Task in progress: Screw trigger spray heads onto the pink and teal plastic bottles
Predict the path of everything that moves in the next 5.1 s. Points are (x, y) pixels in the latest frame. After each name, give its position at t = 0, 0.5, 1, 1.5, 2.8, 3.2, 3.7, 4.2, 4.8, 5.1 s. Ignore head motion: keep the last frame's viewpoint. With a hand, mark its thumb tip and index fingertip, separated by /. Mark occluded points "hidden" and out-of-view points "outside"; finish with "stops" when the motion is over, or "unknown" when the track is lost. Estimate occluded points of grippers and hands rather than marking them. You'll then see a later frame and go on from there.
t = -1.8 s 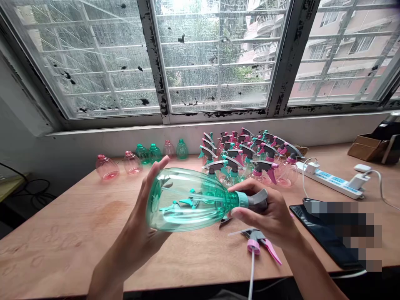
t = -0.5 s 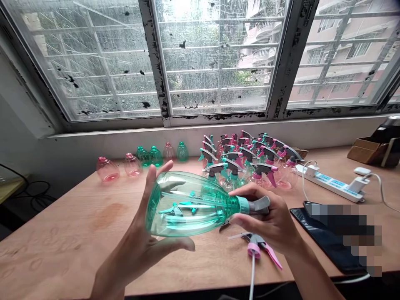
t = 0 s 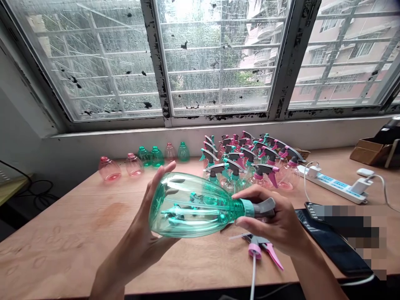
gray and teal trigger spray head: (260, 208) (260, 208) (260, 206) (264, 207) (262, 208) (262, 208) (263, 208) (265, 205) (268, 211) (268, 210)
left hand: (186, 223)/(163, 170) (188, 223)/(167, 171) (200, 239)/(170, 171) (199, 236)/(156, 170) (201, 235)/(171, 167) (197, 233)/(163, 168) (198, 233)/(164, 166) (199, 237)/(160, 168) (191, 231)/(172, 173) (188, 223)/(171, 171)
right hand: (231, 224)/(233, 205) (232, 224)/(232, 205) (233, 218)/(234, 203) (239, 222)/(234, 204) (234, 226)/(235, 203) (233, 226)/(234, 202) (234, 223)/(233, 202) (236, 217)/(236, 199) (239, 229)/(236, 206) (238, 225)/(238, 205)

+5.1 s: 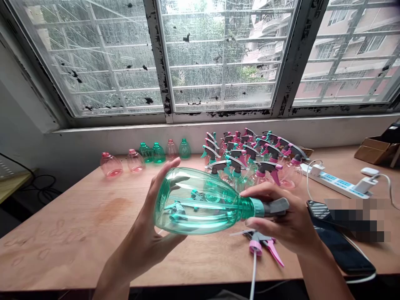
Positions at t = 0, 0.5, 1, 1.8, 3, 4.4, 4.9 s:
left hand: (190, 219)/(173, 166) (203, 235)/(176, 166) (207, 225)/(175, 159) (192, 224)/(162, 168) (196, 226)/(162, 164) (200, 242)/(166, 165) (199, 235)/(170, 165)

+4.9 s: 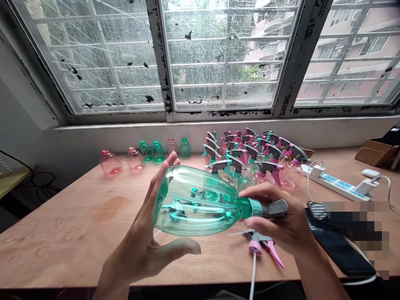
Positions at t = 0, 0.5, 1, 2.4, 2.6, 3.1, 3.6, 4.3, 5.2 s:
teal plastic bottle: (196, 202) (196, 199) (197, 200) (194, 204) (193, 207) (200, 198) stops
gray and teal trigger spray head: (271, 208) (270, 208) (269, 207) (264, 209) (262, 210) (270, 204) (273, 203) stops
left hand: (200, 235)/(171, 164) (200, 237)/(164, 163) (195, 226)/(155, 161) (184, 209)/(167, 164) (184, 210)/(165, 165) (194, 218)/(167, 164) (192, 203)/(169, 164) (211, 227)/(175, 162) unknown
right hand: (239, 223)/(239, 202) (240, 223)/(239, 202) (239, 221)/(238, 201) (232, 223)/(233, 203) (231, 224)/(230, 205) (237, 216)/(237, 199) (240, 218)/(242, 193) (241, 214)/(248, 195) (243, 216)/(245, 197)

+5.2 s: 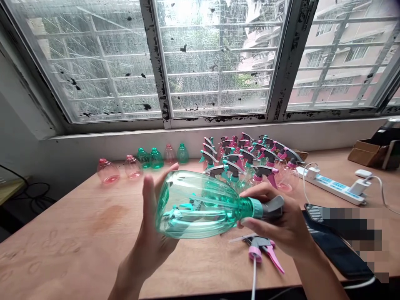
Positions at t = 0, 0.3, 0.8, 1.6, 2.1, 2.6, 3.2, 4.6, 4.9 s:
teal plastic bottle: (199, 203) (198, 203) (196, 205) (196, 205) (196, 213) (194, 215) (196, 212) (200, 206) (199, 208)
right hand: (239, 221)/(241, 203) (233, 220)/(238, 203) (234, 220)/(239, 201) (237, 223)/(240, 203) (237, 226)/(239, 203) (235, 230)/(238, 206) (236, 222)/(240, 203) stops

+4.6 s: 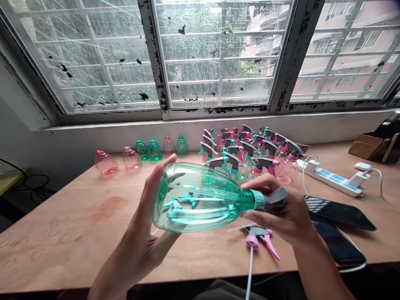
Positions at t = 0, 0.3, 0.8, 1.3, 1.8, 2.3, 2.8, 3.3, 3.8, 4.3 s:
teal plastic bottle: (198, 197) (198, 199) (199, 201) (196, 202) (197, 204) (201, 209) (202, 204) (202, 202) (202, 202) (201, 206)
left hand: (182, 217)/(157, 166) (195, 227)/(170, 163) (196, 234)/(170, 165) (196, 236)/(168, 166) (195, 230)/(165, 165) (195, 241)/(168, 171) (191, 232)/(165, 169) (194, 230)/(168, 166) stops

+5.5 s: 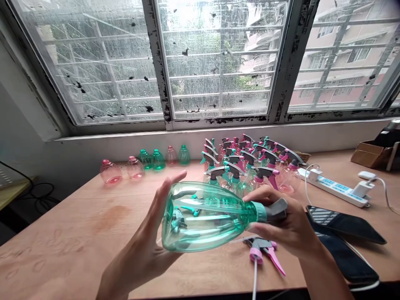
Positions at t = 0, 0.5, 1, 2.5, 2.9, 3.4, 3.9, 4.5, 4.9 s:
teal plastic bottle: (204, 216) (203, 216) hidden (204, 215) (203, 206) (204, 209) (203, 211) stops
right hand: (243, 227)/(243, 207) (241, 226)/(242, 207) (243, 230)/(243, 208) (242, 233)/(243, 207) (238, 219)/(242, 197) (242, 225)/(244, 205) (241, 228)/(241, 207) (241, 226)/(242, 205) (242, 224)/(243, 205)

